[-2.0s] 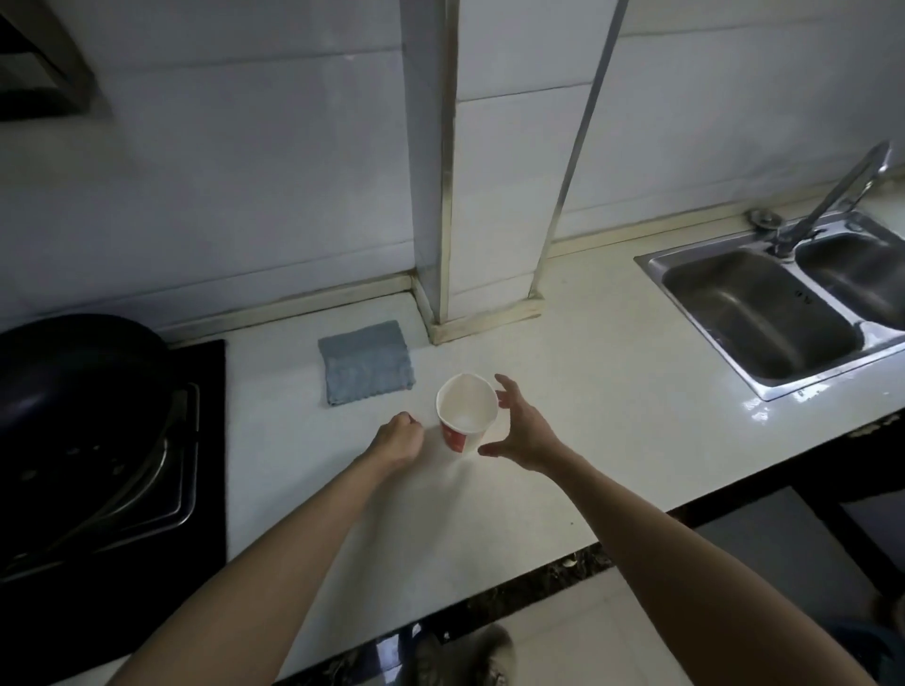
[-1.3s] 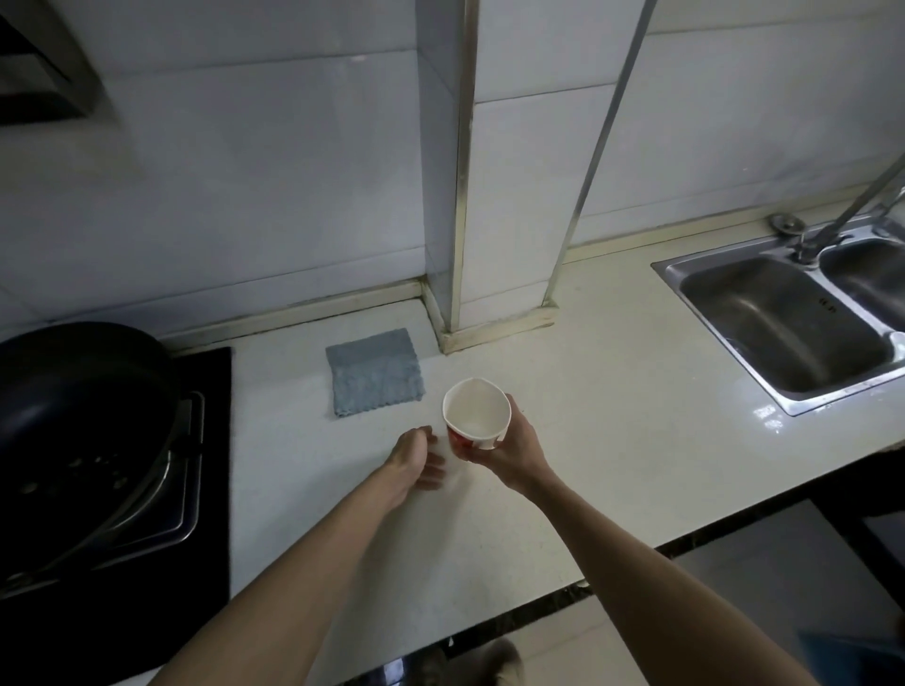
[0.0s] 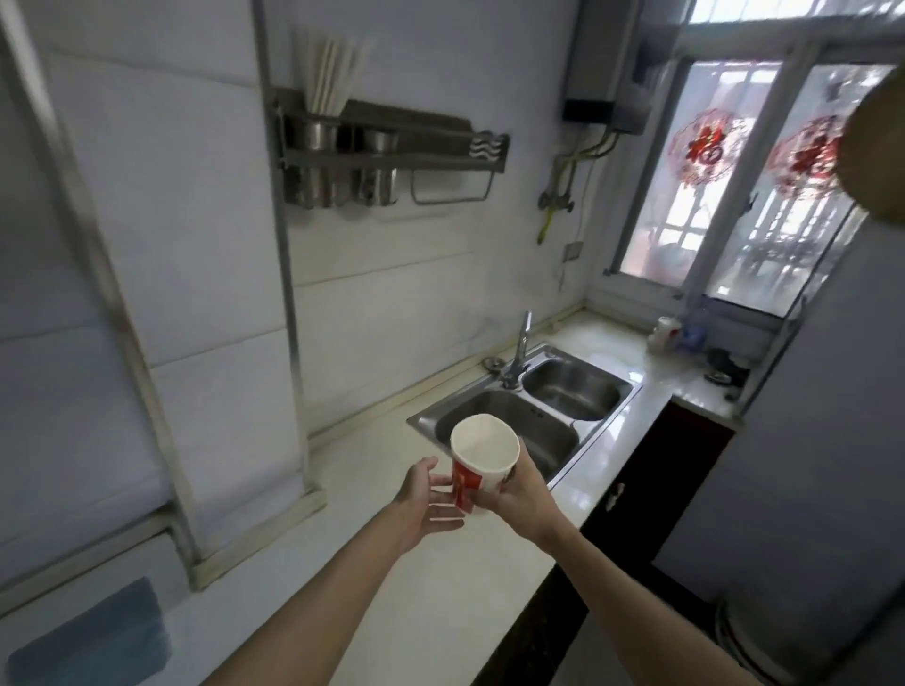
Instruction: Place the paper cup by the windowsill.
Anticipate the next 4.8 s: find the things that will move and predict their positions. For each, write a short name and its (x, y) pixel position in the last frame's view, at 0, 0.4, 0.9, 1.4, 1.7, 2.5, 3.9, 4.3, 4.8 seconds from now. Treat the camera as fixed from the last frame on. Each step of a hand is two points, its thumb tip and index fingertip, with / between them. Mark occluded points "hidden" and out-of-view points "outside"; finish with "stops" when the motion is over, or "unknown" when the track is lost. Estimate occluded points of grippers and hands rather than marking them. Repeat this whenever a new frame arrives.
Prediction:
red and white paper cup: (481, 461) (638, 441) (751, 424) (769, 361) (770, 347) (741, 318) (666, 349) (664, 350) (671, 338)
left hand: (436, 461)/(459, 487) (579, 437)/(600, 467) (683, 414)/(705, 445) (713, 360)/(728, 386) (714, 350)/(727, 374) (696, 326)/(709, 344) (645, 352)/(653, 367) (642, 355)/(650, 369) (642, 343)/(645, 355)
right hand: (462, 496)/(488, 433) (618, 467)/(638, 415) (723, 447)/(756, 405) (742, 383)/(770, 351) (746, 364)/(767, 340) (723, 337)/(734, 317) (658, 359)/(665, 352) (656, 360)/(663, 353) (661, 348)/(669, 341)

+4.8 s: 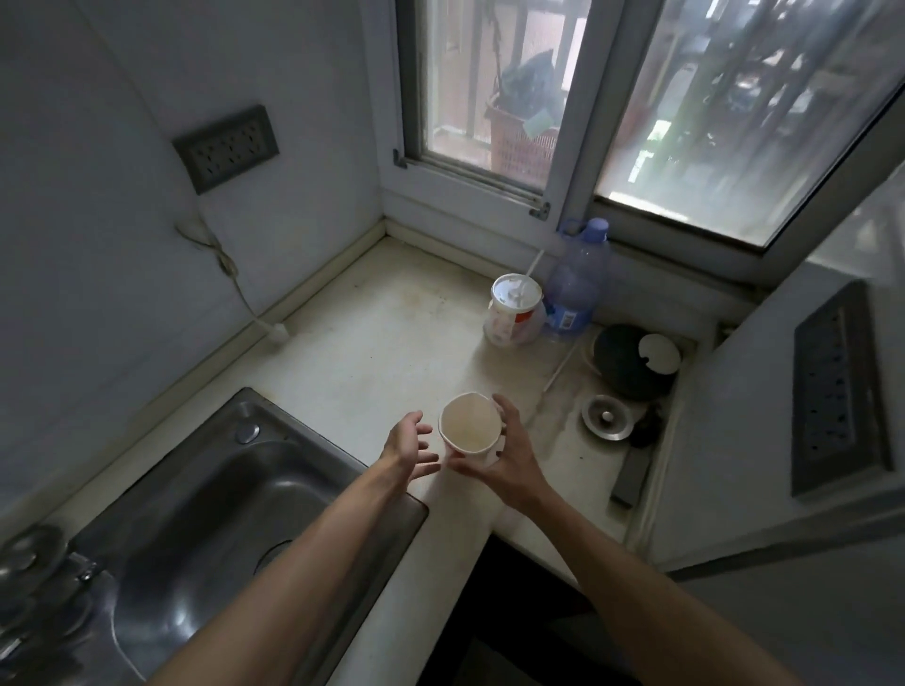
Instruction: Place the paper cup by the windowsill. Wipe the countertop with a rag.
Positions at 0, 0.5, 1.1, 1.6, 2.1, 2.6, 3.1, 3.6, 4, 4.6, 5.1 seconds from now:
red and white paper cup: (470, 427) (446, 487) (446, 487) (446, 487) hidden hidden hidden hidden hidden hidden hidden
left hand: (420, 414)/(436, 434) (402, 381)/(394, 367) (188, 377)/(168, 362) outside unknown
right hand: (445, 461)/(487, 396) (495, 368)/(489, 343) (334, 376)/(342, 322) outside unknown

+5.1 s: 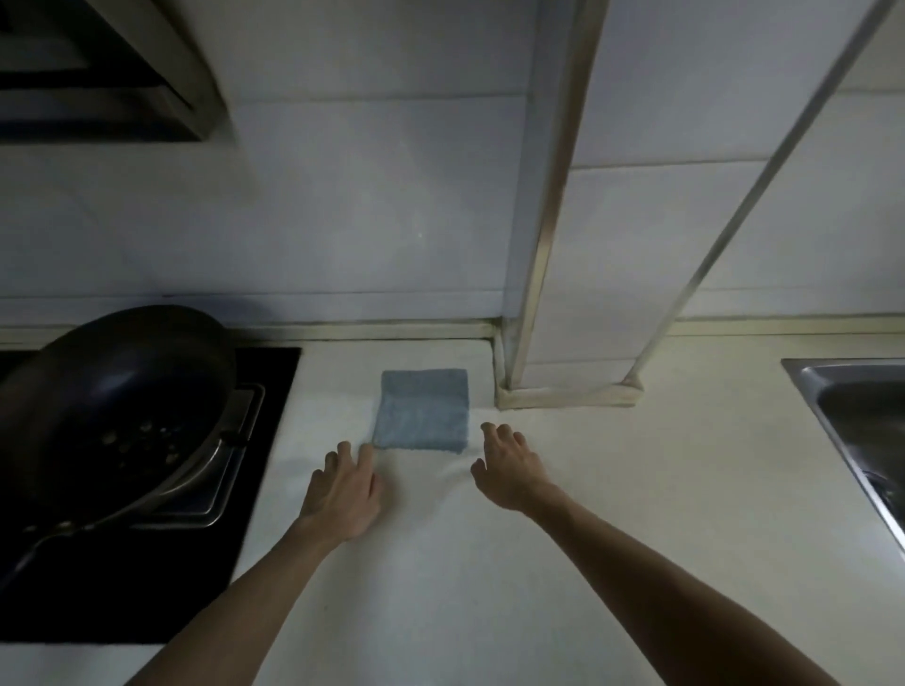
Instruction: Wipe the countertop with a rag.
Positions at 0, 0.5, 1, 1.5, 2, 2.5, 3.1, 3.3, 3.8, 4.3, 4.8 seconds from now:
blue-grey rag: (423, 410) (418, 410) (422, 408) (408, 451) (487, 505) (403, 478) (529, 477) (474, 462) (483, 529) (409, 529) (430, 438)
left hand: (373, 474)/(367, 454) (332, 502)/(306, 481) (332, 506)/(309, 470) stops
right hand: (478, 461)/(483, 433) (423, 402)/(425, 380) (396, 403)/(404, 367) (365, 460)/(376, 415) (445, 510)/(462, 460) (356, 488)/(373, 439) (484, 477)/(510, 432) (423, 468)/(450, 419) (436, 537)/(450, 485) (360, 544)/(372, 493) (387, 444)/(402, 400)

